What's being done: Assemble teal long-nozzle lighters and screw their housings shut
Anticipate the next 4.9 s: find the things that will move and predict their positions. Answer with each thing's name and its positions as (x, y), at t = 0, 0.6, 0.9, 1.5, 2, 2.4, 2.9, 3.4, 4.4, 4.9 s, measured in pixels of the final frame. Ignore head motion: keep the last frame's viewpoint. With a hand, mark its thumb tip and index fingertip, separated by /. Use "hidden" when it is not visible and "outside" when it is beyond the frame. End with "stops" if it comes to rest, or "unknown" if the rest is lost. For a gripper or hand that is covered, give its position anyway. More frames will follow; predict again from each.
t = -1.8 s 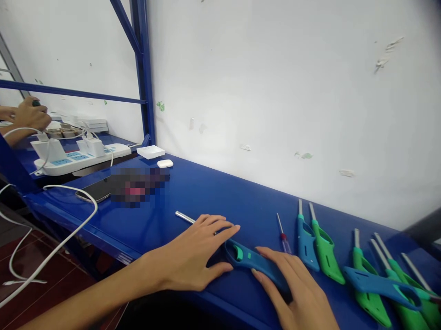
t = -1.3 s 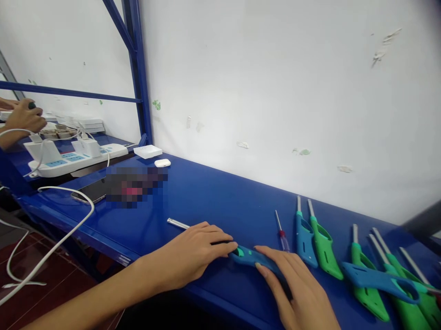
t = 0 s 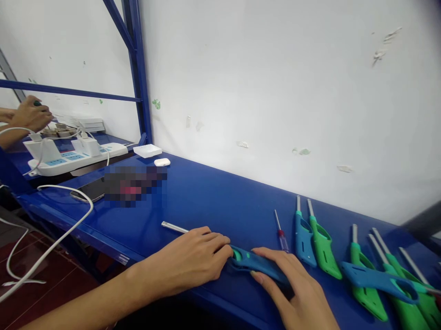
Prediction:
teal lighter body (housing base): (252, 262) (251, 267) (250, 267) (249, 267) (250, 268) (251, 268) (249, 267) (251, 268) (254, 275) (255, 277)
teal housing cover half: (255, 259) (252, 249) (251, 242) stops
metal nozzle tube with green collar and wires: (179, 229) (176, 229) (175, 228) (177, 228) (179, 225) (180, 225) (178, 227) (179, 228) (190, 235) (188, 240)
left hand: (223, 256)/(226, 258) (219, 238)/(230, 236) (219, 237)/(229, 236) (228, 258)/(231, 251) (227, 258)/(232, 249) (227, 256)/(233, 247) (227, 257)/(232, 248) (228, 256)/(235, 245) (248, 255)/(250, 262) (245, 254)/(245, 264)
right hand: (257, 268)/(254, 253) (260, 267)/(268, 242) (262, 268)/(266, 257) (263, 265)/(261, 260) (268, 265)/(265, 265) (271, 265)/(267, 266) (275, 265)/(264, 269) (276, 266)/(268, 266) (271, 271)/(265, 263) (272, 271)/(263, 266)

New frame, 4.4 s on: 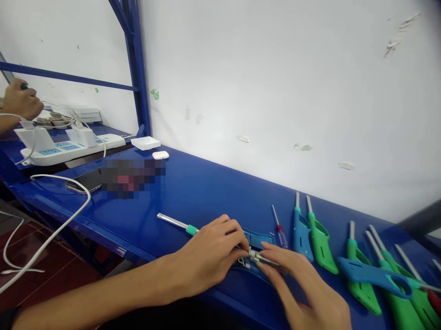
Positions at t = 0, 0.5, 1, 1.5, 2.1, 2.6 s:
metal nozzle tube with green collar and wires: (187, 228) (186, 233) (184, 236) stops
right hand: (268, 265)/(262, 257) (270, 265)/(260, 260) (271, 265)/(262, 262) (275, 263)/(270, 262) (269, 267)/(266, 259) (265, 268)/(260, 257)

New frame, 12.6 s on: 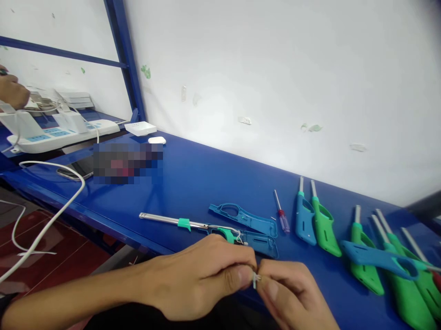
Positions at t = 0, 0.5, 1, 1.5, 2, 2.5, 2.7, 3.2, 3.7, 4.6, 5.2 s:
teal lighter body (housing base): (256, 243) (256, 243) (256, 243) (256, 243) (256, 243) (243, 241) (234, 240) (231, 240) (226, 237) (238, 238) (222, 239)
clear gas tank: (248, 277) (243, 262) (243, 265) (235, 265) (199, 193) (191, 192) stops
metal nozzle tube with green collar and wires: (183, 223) (183, 223) (183, 223) (183, 223) (183, 223) (184, 222) (198, 228) (196, 222) (205, 206) (215, 185) (213, 163)
small clear valve cap: hidden (262, 264) (257, 213) (183, 180) (186, 179) stops
left hand: (264, 279)/(236, 292) (258, 254)/(240, 279) (255, 260)/(246, 279) (247, 272)/(242, 283) (197, 194)/(206, 194) (213, 232)/(217, 232) (196, 232)/(207, 225) (190, 222)/(191, 232) (200, 207)/(206, 207) (226, 188)/(225, 193) (202, 168)/(221, 162)

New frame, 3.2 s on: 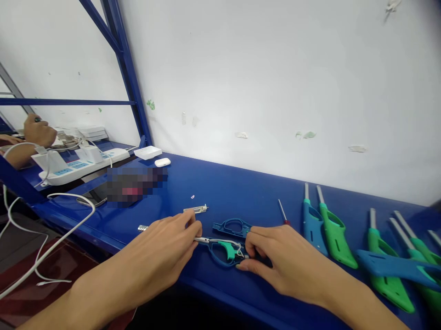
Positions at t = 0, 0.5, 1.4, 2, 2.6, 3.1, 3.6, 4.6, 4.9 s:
teal lighter body (housing base): (236, 256) (231, 253) (242, 254) (225, 255) (246, 217) stops
metal nozzle tube with green collar and wires: (198, 239) (203, 223) (213, 202) (212, 180) (243, 194) stops
green trigger: (229, 250) (229, 250) (229, 250) (224, 256) (248, 211) (244, 214) (212, 216) (202, 202) (202, 203)
left hand: (194, 239)/(197, 250) (201, 223)/(208, 223) (225, 203)/(225, 208) (202, 186)/(220, 178) (251, 198)/(252, 189) (247, 205)/(245, 208) (213, 220)/(214, 214) (202, 206)/(205, 204) (196, 202)/(205, 206)
right hand: (239, 262)/(254, 262) (235, 262)/(254, 260) (250, 214)/(257, 234) (230, 254)/(231, 255) (259, 206)/(258, 215) (254, 208)/(252, 216) (236, 264)/(232, 232) (270, 194)/(266, 195) (305, 204)/(316, 205)

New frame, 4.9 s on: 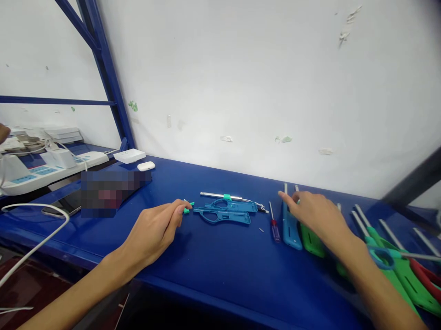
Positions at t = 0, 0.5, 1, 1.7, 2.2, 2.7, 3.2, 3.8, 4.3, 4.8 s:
small screw: (261, 230) (261, 230) (261, 230) (216, 213) (175, 197) (169, 207) stops
teal long-nozzle lighter: (290, 225) (292, 215) (289, 204) (287, 203) (285, 201) (278, 202) (277, 214) (287, 231) (256, 220) (242, 244)
left hand: (181, 207)/(190, 210) (169, 210)/(182, 180) (224, 240)/(247, 237) (263, 236)/(267, 223) (179, 196)/(178, 189) (179, 191)/(177, 184) (215, 205)/(228, 189) (222, 210)/(221, 203) (216, 211)/(218, 212) (207, 233)/(206, 240)
right hand: (284, 203)/(294, 204) (283, 205)/(289, 200) (277, 195)/(285, 193) (275, 194)/(283, 192) (273, 189)/(282, 193) (265, 192)/(272, 194) (255, 194)/(260, 211) (267, 215)/(265, 235) (265, 196)/(255, 213) (262, 216)/(272, 228)

